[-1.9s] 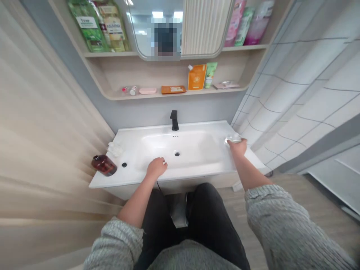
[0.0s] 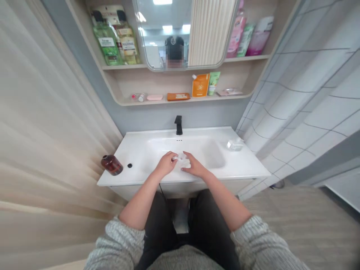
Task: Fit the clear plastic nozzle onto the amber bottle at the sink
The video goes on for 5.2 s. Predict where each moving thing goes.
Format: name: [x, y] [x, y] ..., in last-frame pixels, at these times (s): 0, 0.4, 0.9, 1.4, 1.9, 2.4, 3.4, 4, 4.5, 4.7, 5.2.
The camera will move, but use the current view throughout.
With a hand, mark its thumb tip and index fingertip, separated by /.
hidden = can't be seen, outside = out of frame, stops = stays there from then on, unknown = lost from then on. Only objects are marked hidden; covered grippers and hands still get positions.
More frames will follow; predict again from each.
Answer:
clear plastic pump nozzle: [177, 157] [180, 160] [179, 160] [179, 159] [178, 160] [178, 160] [170, 158] [139, 148] [136, 150] [134, 152] [130, 155]
left hand: [175, 159]/[178, 156] [180, 163]/[181, 160] [178, 160]/[176, 162] [179, 161]/[179, 160] [179, 163]/[179, 158] [179, 163]/[178, 161] [171, 155]/[168, 162] [140, 151]/[137, 149] [135, 154]/[132, 150] [137, 153]/[132, 148] [119, 165]/[106, 163]

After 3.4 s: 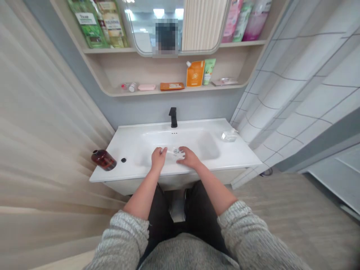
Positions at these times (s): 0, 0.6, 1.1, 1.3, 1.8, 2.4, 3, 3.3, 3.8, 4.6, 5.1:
clear plastic pump nozzle: [165, 151] [133, 142] [129, 145] [127, 146] [123, 150] stops
amber bottle: [104, 160] [104, 160] [104, 160] [104, 160] [104, 160] [101, 159] [159, 147] [163, 148] [166, 151] stops
left hand: [166, 148]/[163, 155] [134, 145]/[131, 144] [129, 149]/[125, 145] [131, 147]/[125, 143] [111, 160]/[97, 159] [113, 158]/[93, 158] [165, 152]/[158, 142] [168, 153]/[162, 143] [168, 156]/[167, 145] [166, 156]/[169, 145] [165, 155]/[170, 145]

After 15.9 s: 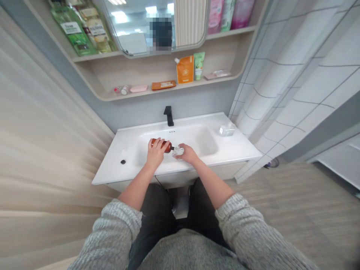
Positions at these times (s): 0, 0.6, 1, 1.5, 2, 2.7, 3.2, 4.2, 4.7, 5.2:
amber bottle: [161, 146] [162, 146] [162, 145] [162, 145] [162, 145] [162, 145] [161, 149] [120, 146] [104, 158] [107, 158]
left hand: [162, 150]/[169, 142] [162, 150]/[170, 142] [163, 150]/[170, 142] [163, 150]/[170, 142] [163, 149]/[170, 142] [163, 150]/[170, 142] [164, 152]/[165, 142] [133, 148]/[122, 142] [112, 157]/[99, 156] unknown

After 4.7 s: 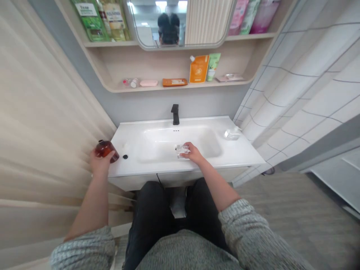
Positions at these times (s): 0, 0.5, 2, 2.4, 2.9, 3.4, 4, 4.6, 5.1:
clear plastic pump nozzle: [125, 146] [125, 146] [171, 145] [179, 149] stops

